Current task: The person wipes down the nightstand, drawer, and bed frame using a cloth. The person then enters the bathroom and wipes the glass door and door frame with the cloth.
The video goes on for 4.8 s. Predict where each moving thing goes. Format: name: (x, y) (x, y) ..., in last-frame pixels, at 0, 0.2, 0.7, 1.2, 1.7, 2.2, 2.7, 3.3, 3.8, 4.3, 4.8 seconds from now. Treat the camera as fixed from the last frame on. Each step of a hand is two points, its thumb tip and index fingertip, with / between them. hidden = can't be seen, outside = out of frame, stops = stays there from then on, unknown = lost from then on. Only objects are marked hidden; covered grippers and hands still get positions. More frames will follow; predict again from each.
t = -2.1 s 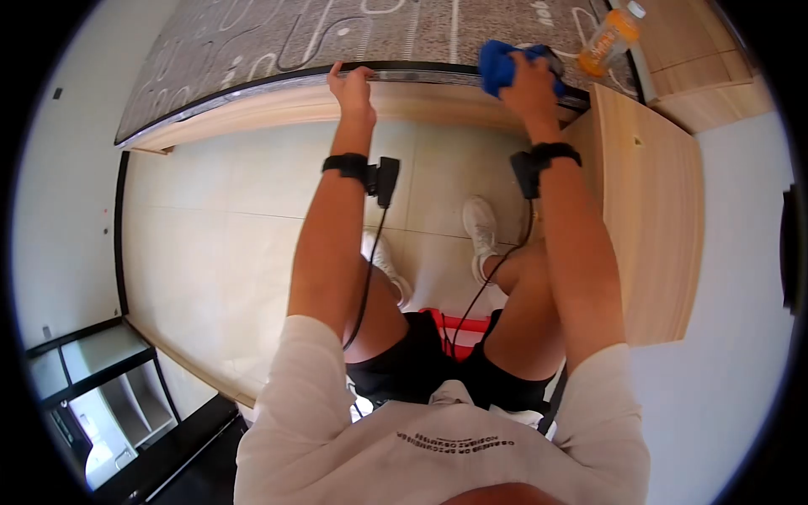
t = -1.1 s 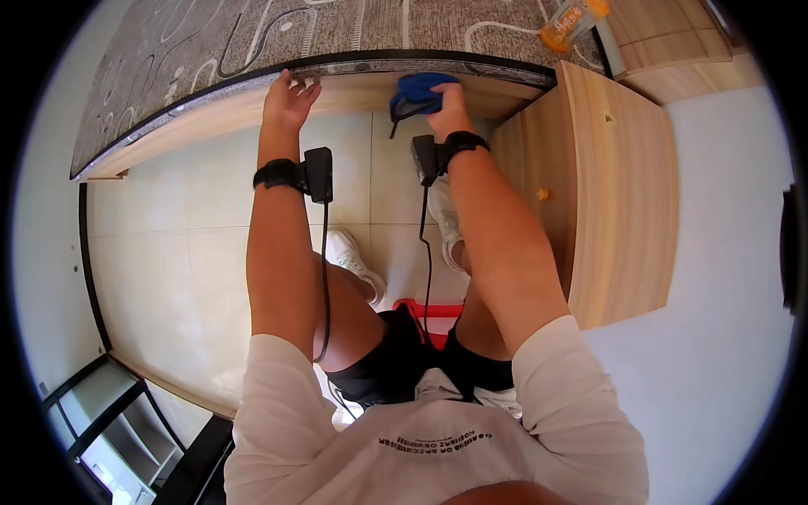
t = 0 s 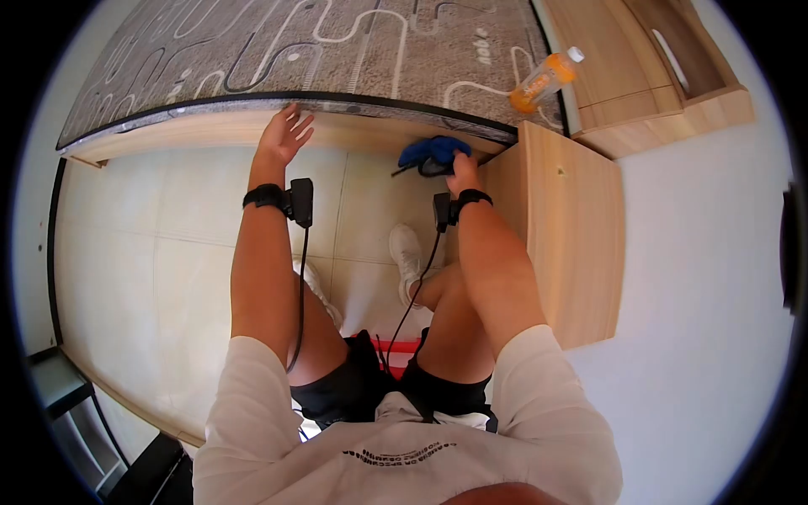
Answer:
blue and grey cloth: (432, 155) (444, 170) (432, 163) (380, 118) (363, 101) (316, 101) (319, 104) (326, 106) (380, 116) (296, 131) (319, 120)
left hand: (292, 102)/(294, 105) (299, 103)/(297, 104) (418, 138)/(401, 139) (371, 99)/(343, 88) (374, 114)/(371, 84) (313, 91)/(308, 67) (313, 93)/(304, 69) (321, 90)/(308, 71) (374, 118)/(369, 92) (294, 116)/(289, 115) (312, 107)/(314, 103)
right hand: (456, 144)/(456, 148) (456, 147)/(458, 154) (436, 145)/(444, 148) (450, 145)/(448, 150) (435, 141)/(449, 146) (444, 139)/(447, 144) (456, 148)/(457, 147) (441, 158)/(458, 163) (459, 150)/(465, 157) (448, 162)/(441, 156) (438, 142)/(441, 143)

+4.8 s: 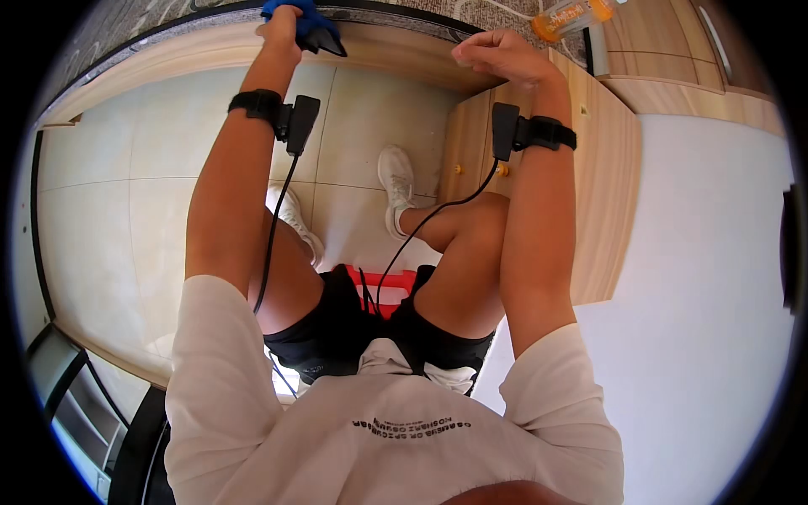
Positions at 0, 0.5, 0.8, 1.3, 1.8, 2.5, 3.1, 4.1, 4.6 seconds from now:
blue and grey cloth: (307, 25) (282, 18) (330, 27) (275, 23) (359, 23) (338, 41) (295, 37) (223, 30) (240, 20)
grey-brown patterned mattress: (170, 9) (170, 9) (170, 9) (170, 9) (170, 9) (170, 9) (170, 9) (170, 9) outside
left hand: (299, 10)/(302, 7) (269, 5)/outside (327, 13)/(336, 6) (260, 10)/outside (352, 13)/(364, 7) (337, 22)/(366, 16) (246, 27)/(258, 18) (199, 21)/(210, 9) (244, 9)/(242, 5)
right hand: (456, 50)/(457, 53) (477, 50)/(481, 34) (481, 48)/(484, 29) (466, 51)/(462, 35) (440, 39)/(434, 25) (409, 67)/(410, 68) (346, 28)/(341, 37) outside/(366, 13) outside

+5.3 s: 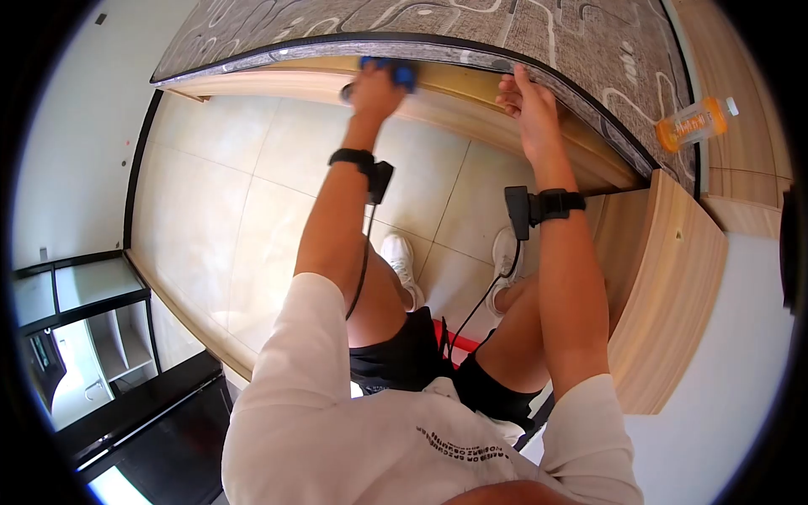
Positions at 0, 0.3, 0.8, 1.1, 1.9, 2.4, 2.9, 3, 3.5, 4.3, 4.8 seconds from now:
blue and grey cloth: (383, 76) (359, 78) (480, 95) (362, 62) (472, 87) (433, 74) (550, 120) (551, 122) (558, 133) (460, 52) (752, 398)
grey-brown patterned mattress: (448, 18) (451, 14) (440, 15) (462, 14) (465, 18) (510, 15) (502, 15) (508, 16) (501, 15) (528, 18) (528, 18)
left hand: (388, 83)/(377, 66) (398, 80)/(388, 64) (486, 105)/(482, 88) (366, 57)/(345, 52) (497, 102)/(493, 87) (484, 71)/(478, 54) (525, 119)/(536, 107) (485, 97)/(492, 87) (535, 136)/(553, 123) (471, 27)/(466, 25) (691, 381)/(738, 343)
right hand: (514, 66)/(501, 77) (512, 68)/(502, 71) (512, 65)/(503, 66) (514, 62)/(504, 65) (513, 62)/(504, 66) (511, 60)/(499, 65) (512, 62)/(497, 68) (513, 63)/(499, 68) (511, 66)/(497, 71) (549, 72)/(508, 69) unknown

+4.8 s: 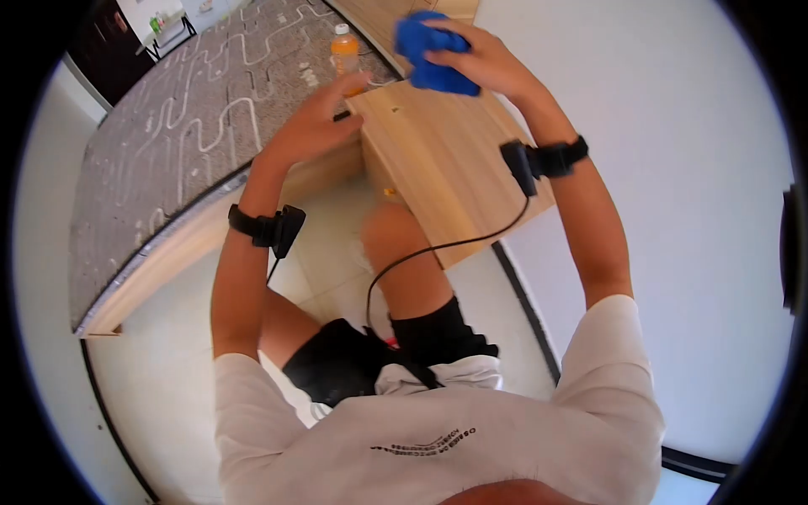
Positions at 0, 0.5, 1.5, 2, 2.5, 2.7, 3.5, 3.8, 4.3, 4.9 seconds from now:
blue and grey cloth: (434, 54) (469, 157) (510, 139) (517, 193) (469, 174) (449, 187) (445, 4) outside (508, 41) (348, 190)
left hand: (369, 116)/(368, 77) (395, 178)/(388, 151) (394, 183)/(388, 153) (165, 143)/(189, 128) (186, 165)/(201, 157) (205, 125)/(222, 120) unknown
right hand: (427, 59)/(423, 30) (463, 161)/(458, 139) (496, 133)/(507, 122) (503, 183)/(530, 181) (456, 188)/(461, 158) (450, 192)/(451, 155) outside outside (522, 40)/(541, 30) (346, 213)/(336, 247)

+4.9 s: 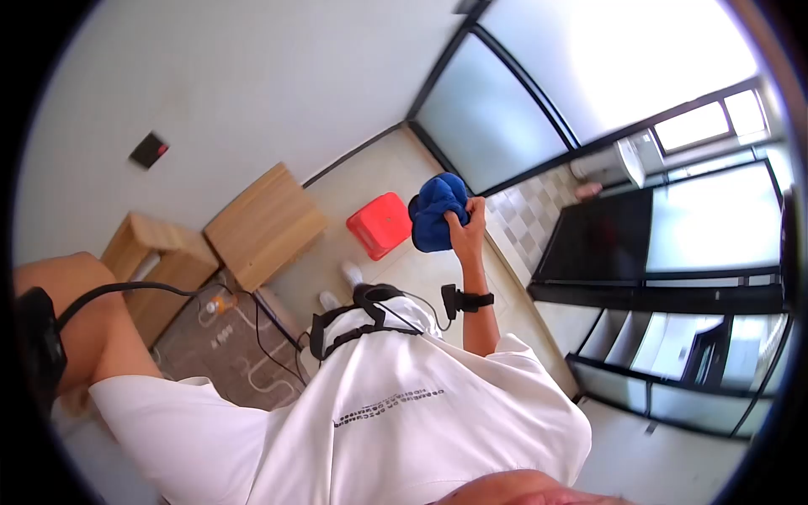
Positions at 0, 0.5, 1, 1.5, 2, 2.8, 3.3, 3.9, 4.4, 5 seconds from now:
blue and grey cloth: (438, 212) (541, 282) (619, 288) (631, 281) (720, 263) (708, 268) (694, 270) (689, 274) (658, 282) (685, 268)
right hand: (450, 209)/(466, 208) (546, 279)/(556, 279) (616, 303)/(627, 298) (636, 293)/(639, 293) (719, 276)/(721, 275) (714, 285)/(718, 288) (695, 274)/(700, 278) (690, 288)/(691, 285) (656, 284)/(659, 289) (701, 276)/(705, 277)

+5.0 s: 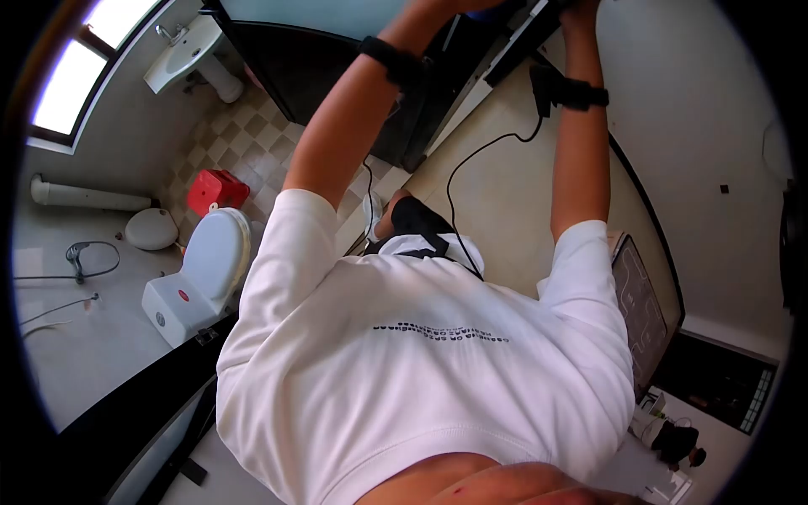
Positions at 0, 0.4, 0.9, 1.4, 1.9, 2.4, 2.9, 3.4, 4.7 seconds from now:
blue and grey cloth: (492, 8) (491, 32) (450, 94) (516, 28) (496, 43) (460, 96) (462, 74) (460, 81) (479, 52)
left hand: outside (471, 48)/(471, 23) (439, 107)/(443, 80) (491, 11)/outside (481, 19)/outside (446, 89)/(446, 73) (452, 67)/(456, 44) (453, 71)/(461, 51) (457, 38)/(468, 31)
right hand: outside (486, 32)/(495, 23) (457, 78)/(460, 73) (521, 26)/(523, 12) (498, 56)/(495, 45) (455, 103)/(453, 88) (460, 84)/(465, 72) (451, 96)/(460, 88) (452, 46)/(469, 42)

